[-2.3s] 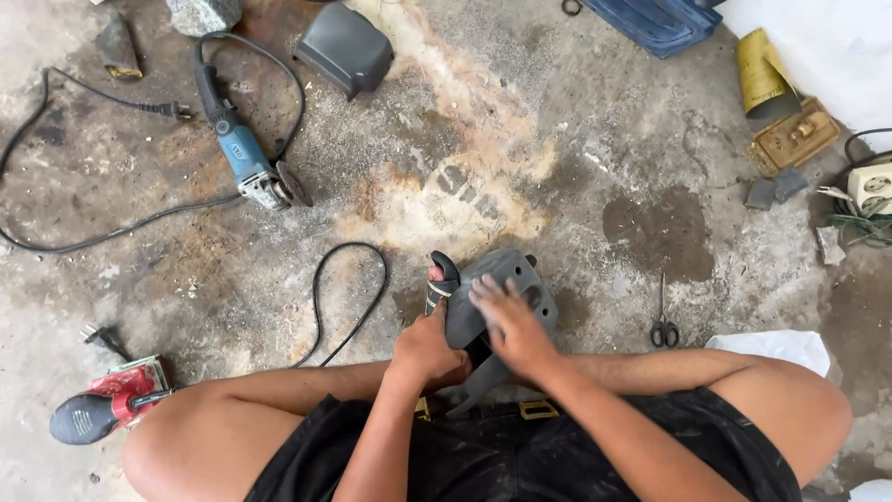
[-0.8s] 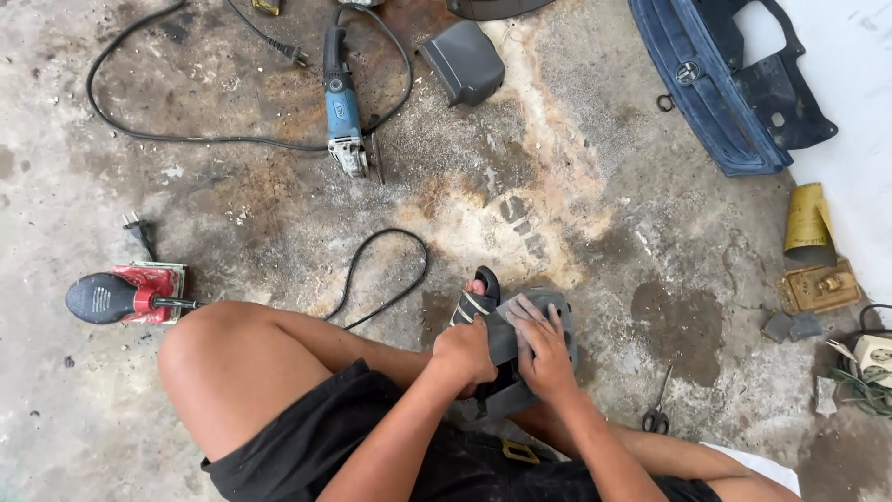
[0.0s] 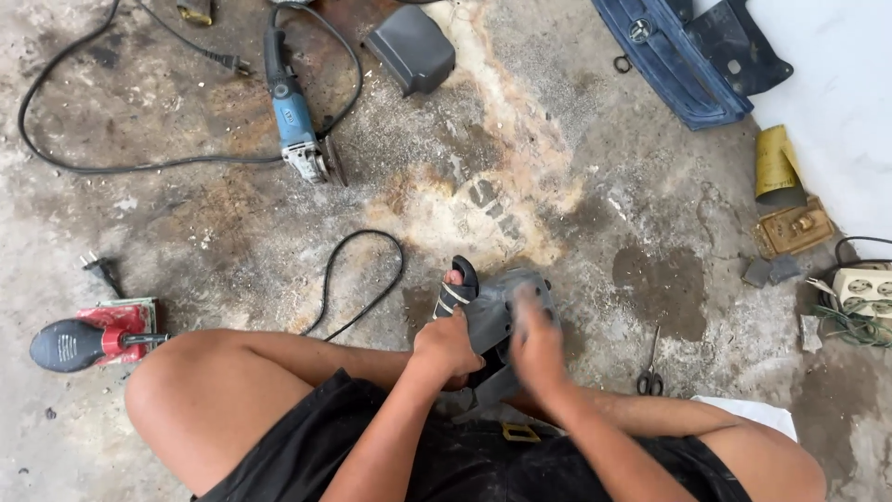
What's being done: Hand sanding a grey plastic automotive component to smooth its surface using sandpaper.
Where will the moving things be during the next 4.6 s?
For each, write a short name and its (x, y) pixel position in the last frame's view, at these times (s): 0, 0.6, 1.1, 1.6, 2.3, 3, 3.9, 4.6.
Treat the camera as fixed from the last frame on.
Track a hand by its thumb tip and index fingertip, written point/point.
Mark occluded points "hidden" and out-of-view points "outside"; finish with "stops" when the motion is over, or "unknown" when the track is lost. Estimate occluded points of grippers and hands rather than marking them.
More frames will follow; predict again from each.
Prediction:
small grey sandpaper piece: (521, 289) (494, 304) (522, 285) (540, 295) (492, 341) (551, 309) (594, 327) (574, 330)
left hand: (482, 362)/(456, 312) (483, 364)/(458, 315) (481, 361)/(457, 314) (483, 360)/(456, 313) (469, 365)/(455, 309) (485, 370)/(452, 314) (434, 360)/(422, 322) (524, 355)/(496, 278)
right hand: (516, 317)/(509, 293) (498, 329)/(481, 312) (513, 308)/(510, 289) (533, 314)/(531, 293) (501, 369)/(479, 341) (542, 326)/(542, 306) (600, 331)/(597, 326) (584, 330)/(572, 319)

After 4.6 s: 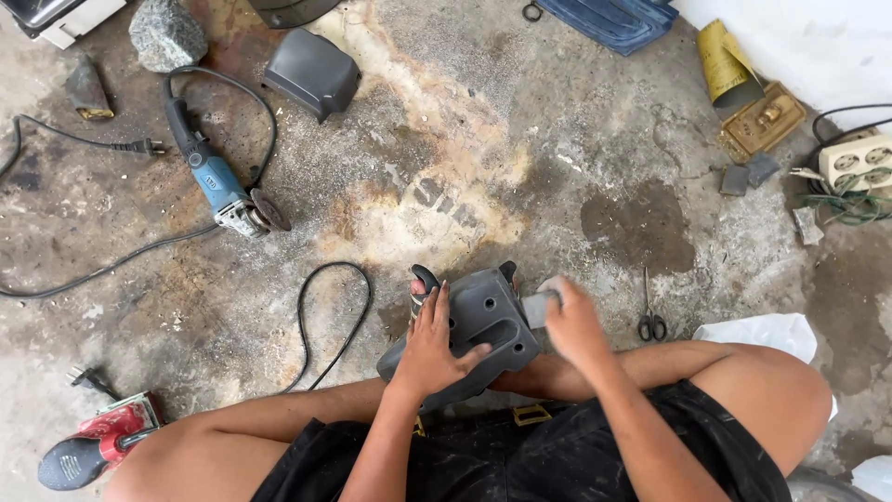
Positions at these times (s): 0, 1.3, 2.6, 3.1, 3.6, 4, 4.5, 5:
small grey sandpaper piece: (539, 307) (538, 288) (544, 293) (550, 307) (547, 298) (549, 299) (543, 286) (549, 297)
left hand: (490, 350)/(446, 280) (488, 339)/(454, 291) stops
right hand: (548, 304)/(537, 295) (510, 287)/(542, 284) (517, 293)/(530, 295) (526, 311)/(536, 311) (523, 303)/(534, 305) (524, 301)/(535, 303) (518, 291)/(530, 296) (522, 303)/(537, 302)

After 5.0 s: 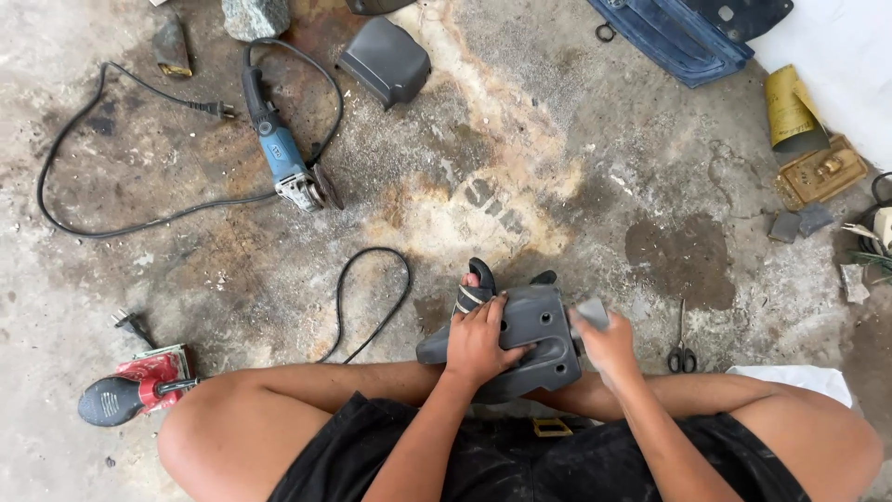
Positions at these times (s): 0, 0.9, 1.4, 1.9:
small grey sandpaper piece: (591, 314) (592, 329) (585, 315) (609, 346)
right hand: (564, 316)/(576, 317) (569, 329)/(581, 335) (567, 312)/(571, 315) (595, 345)/(597, 336)

